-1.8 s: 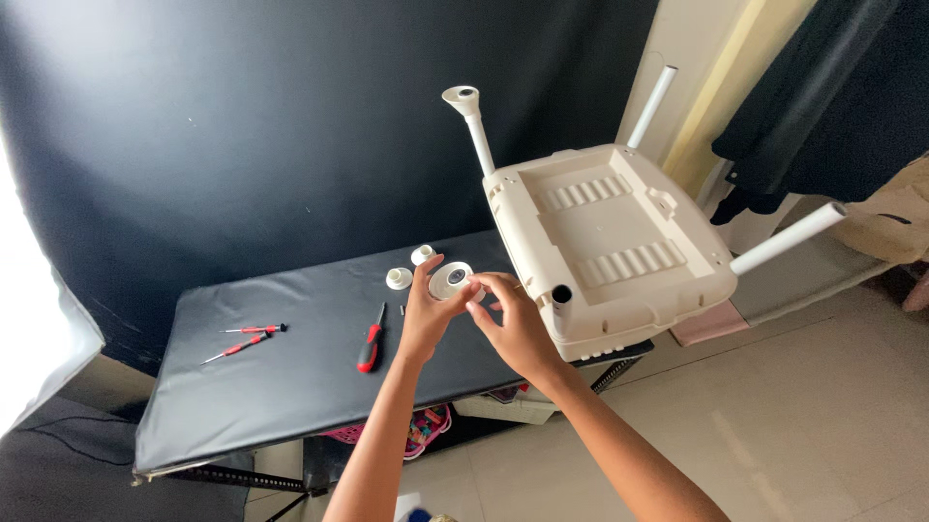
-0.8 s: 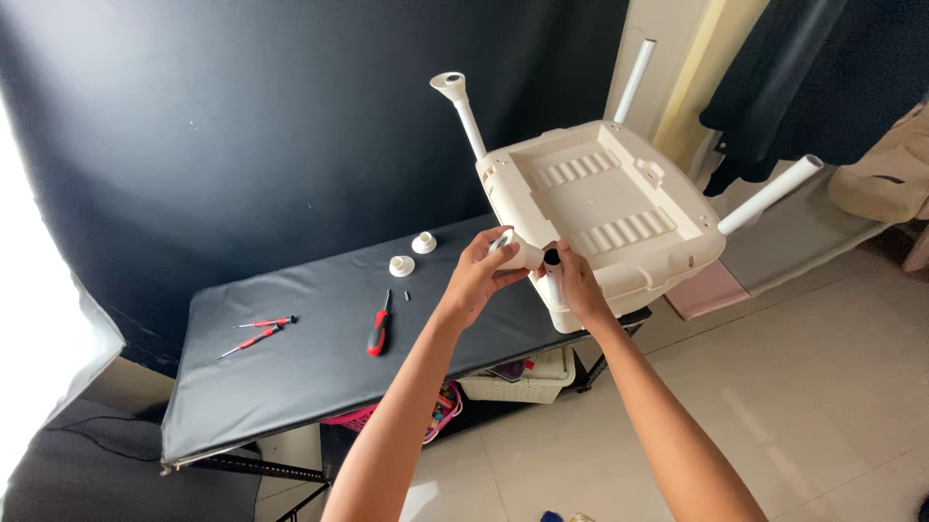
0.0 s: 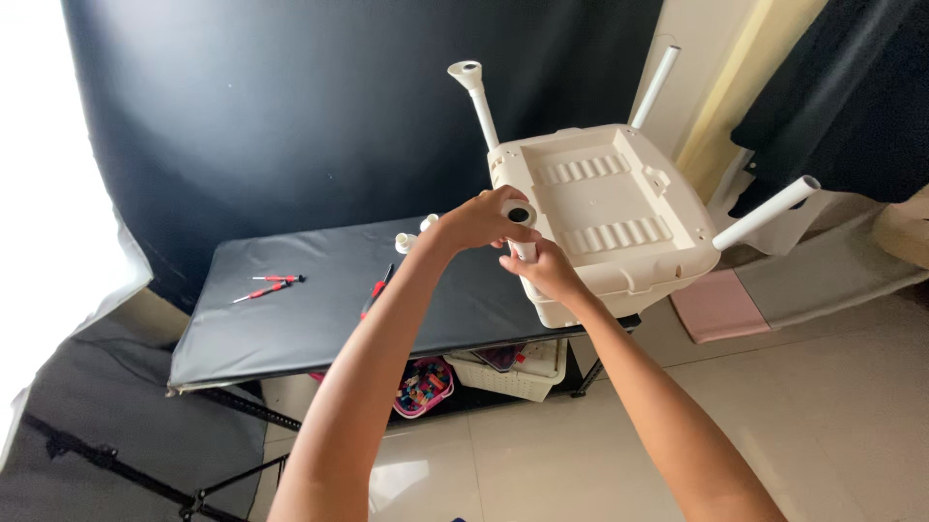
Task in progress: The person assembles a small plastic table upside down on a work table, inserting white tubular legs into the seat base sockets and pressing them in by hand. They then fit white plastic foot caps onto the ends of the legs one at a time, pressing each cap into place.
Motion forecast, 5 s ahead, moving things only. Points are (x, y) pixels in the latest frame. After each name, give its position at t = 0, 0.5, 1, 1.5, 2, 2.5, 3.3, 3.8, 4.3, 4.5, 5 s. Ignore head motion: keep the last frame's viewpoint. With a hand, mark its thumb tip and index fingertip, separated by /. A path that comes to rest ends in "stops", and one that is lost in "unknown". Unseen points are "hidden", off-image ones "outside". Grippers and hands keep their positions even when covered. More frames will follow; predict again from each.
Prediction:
white plastic foot cap: (518, 216) (523, 225) (526, 230) (529, 237) hidden hidden (515, 222) stops
white plastic foot cap: (405, 242) (405, 242) (405, 242) (405, 242) (405, 242) (405, 242) (405, 242) (405, 242) (417, 248) (417, 245) (429, 233)
left hand: (534, 243)/(524, 205) (537, 245)/(505, 214) (535, 223)/(501, 224) (543, 254)/(529, 221) (529, 238)/(517, 228) (530, 244)/(522, 224) (434, 224)/(442, 227) (414, 268)/(412, 246) (424, 269)/(423, 252) (419, 266)/(422, 253) (428, 233)/(427, 216)
right hand: (503, 263)/(512, 254) (498, 249)/(509, 254) (494, 259)/(508, 233) (501, 261)/(504, 261) (496, 257)/(508, 246) (499, 270)/(503, 269) (486, 326)/(499, 312) (452, 302)/(451, 293) (463, 306)/(463, 299) (466, 306)/(466, 301) (436, 263)/(453, 228)

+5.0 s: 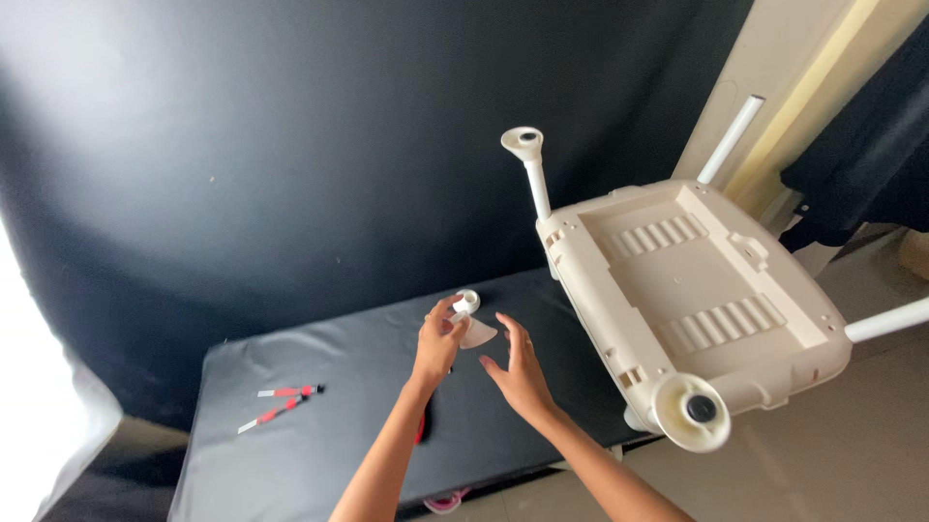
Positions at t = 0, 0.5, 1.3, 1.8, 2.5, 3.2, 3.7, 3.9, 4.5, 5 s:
white plastic foot cap: (473, 329) (495, 390) (561, 485) (774, 428) outside outside outside (928, 239) outside (887, 263)
left hand: (464, 320)/(460, 298) (488, 371)/(457, 340) (567, 478)/(516, 443) (753, 413)/(695, 385) outside/(862, 232) (899, 266)/(804, 218) (806, 282)/(764, 285) (789, 278)/(761, 288) (779, 285)/(759, 289) (776, 282)/(755, 284)
right hand: (481, 360)/(498, 316) (484, 408)/(482, 361) (567, 450)/(542, 417) (730, 429)/(736, 385) (869, 284)/(861, 241) (879, 264)/(863, 208) (882, 258)/(840, 223) (865, 264)/(831, 233) (861, 293)/(850, 263) (810, 271)/(832, 241)

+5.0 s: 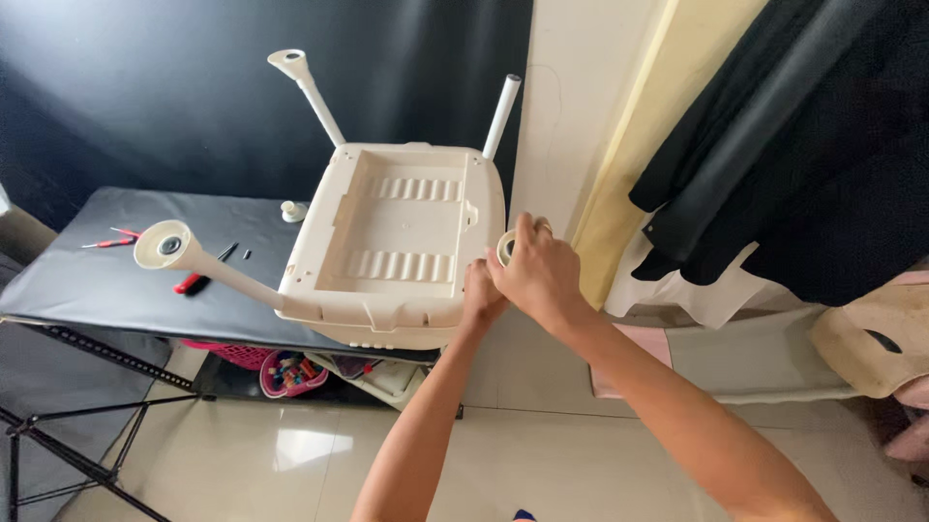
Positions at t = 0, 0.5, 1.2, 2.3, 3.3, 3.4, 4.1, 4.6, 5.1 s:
white plastic foot cap: (509, 249) (500, 252) (505, 256) (510, 247) (525, 264) (514, 263) (518, 260) (499, 274) (499, 274)
left hand: (521, 272)/(511, 271) (515, 273)/(501, 273) (511, 275)/(507, 276) (519, 273)/(495, 245) (543, 292)/(540, 274) (543, 294)/(540, 280) (541, 290)/(537, 281) (434, 305)/(432, 284) (260, 340)/(263, 330)
right hand: (495, 253)/(527, 233) (489, 261)/(500, 232) (487, 274)/(496, 241) (522, 287)/(520, 223) (505, 272)/(518, 264) (515, 295)/(544, 240) (513, 288)/(558, 235) (431, 347)/(442, 356) (275, 367)/(282, 364)

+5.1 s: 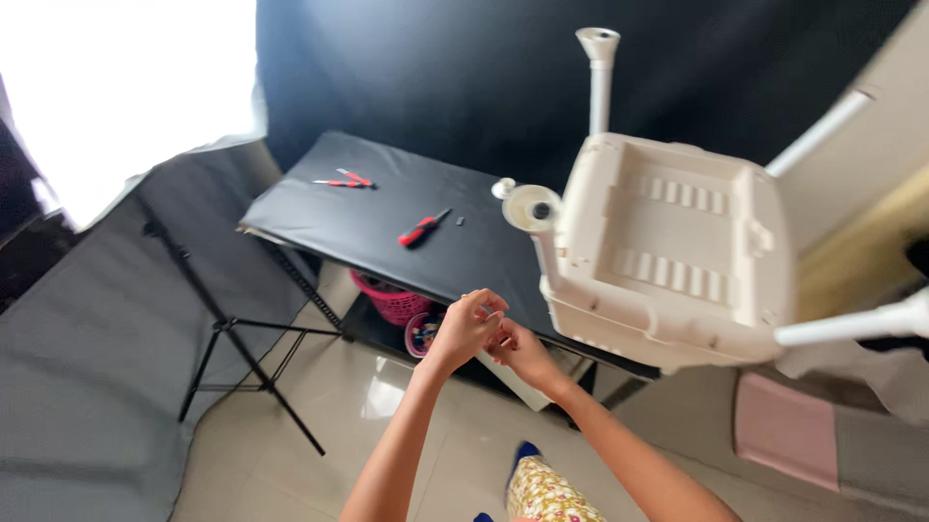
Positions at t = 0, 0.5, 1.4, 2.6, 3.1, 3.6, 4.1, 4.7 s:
white plastic foot cap: (502, 188) (502, 188) (512, 198) (486, 282) (576, 394) (736, 344) (827, 260) outside
left hand: (499, 317)/(501, 308) (432, 256)/(437, 246) (452, 215)/(458, 213) (494, 313)/(507, 279) (589, 425)/(590, 372) (739, 368)/(714, 325) (813, 271)/(775, 242) (905, 201)/(856, 180)
right hand: (484, 344)/(487, 341) (454, 269)/(456, 265) (517, 221)/(541, 202) (522, 303)/(519, 308) (626, 415)/(622, 402) (829, 473)/(818, 458) (904, 438)/(900, 428) outside

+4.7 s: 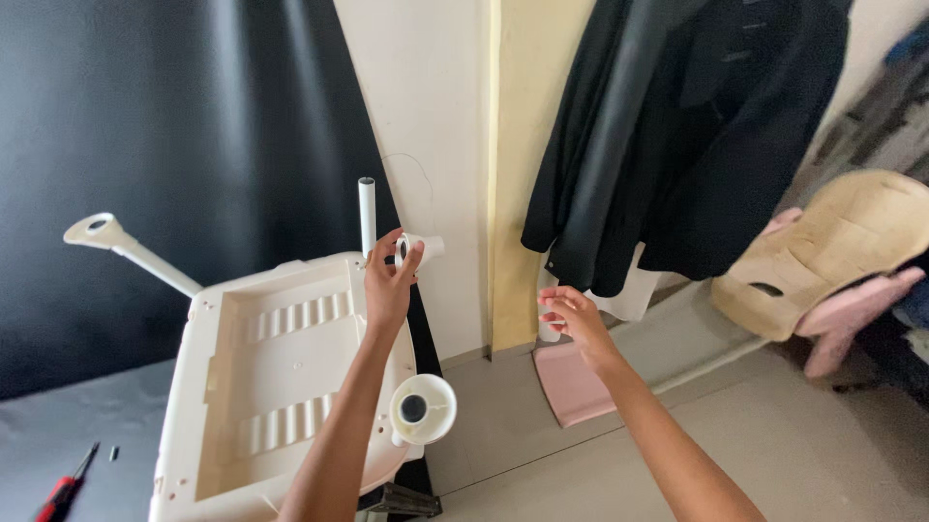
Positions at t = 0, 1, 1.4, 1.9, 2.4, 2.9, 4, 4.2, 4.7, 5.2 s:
white plastic foot cap: (417, 249) (326, 200) (321, 201) (329, 186) (353, 176) (345, 179) (343, 190) (349, 190) (349, 195) (349, 199)
left hand: (419, 244)/(400, 232) (341, 198)/(318, 180) (336, 196)/(311, 185) (346, 178)/(321, 177) (329, 189)/(322, 164) (371, 214)/(360, 221) (373, 219)/(370, 233) (372, 228)/(369, 237) stops
right hand: (551, 300)/(543, 296) (388, 237)/(381, 216) (351, 214)/(359, 186) (349, 217)/(345, 189) (339, 194)/(339, 161) (330, 192)/(331, 172) (333, 192)/(349, 189) (346, 197)/(344, 189) (326, 205)/(347, 196) (341, 205)/(355, 197)

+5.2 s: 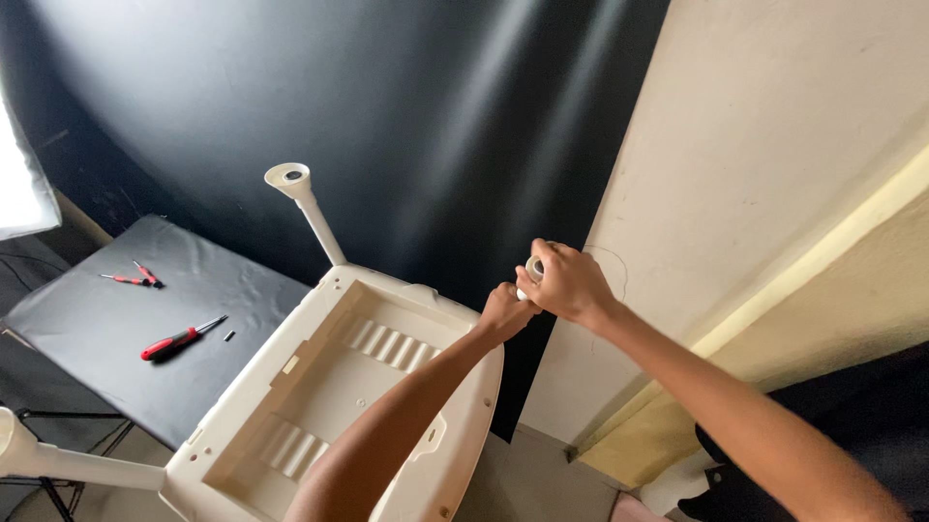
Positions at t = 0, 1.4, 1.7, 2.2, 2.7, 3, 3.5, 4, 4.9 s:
white plastic foot cap: (534, 270) (574, 267) (568, 275) (561, 273) (555, 271) stops
left hand: (541, 303)/(531, 306) (579, 265)/(565, 249) (565, 284)/(560, 277) (553, 265)/(542, 263) (576, 290)/(566, 246) (563, 294)/(559, 255) (582, 289)/(556, 236) (436, 332)/(432, 296) (180, 508)/(187, 474)
right hand: (521, 273)/(543, 271) (495, 273)/(505, 254) (484, 287)/(494, 298) (476, 281)/(484, 285) (486, 286)/(493, 289) (488, 281)/(495, 283) (494, 276)/(505, 261) (521, 337)/(547, 310) (552, 499)/(556, 463)

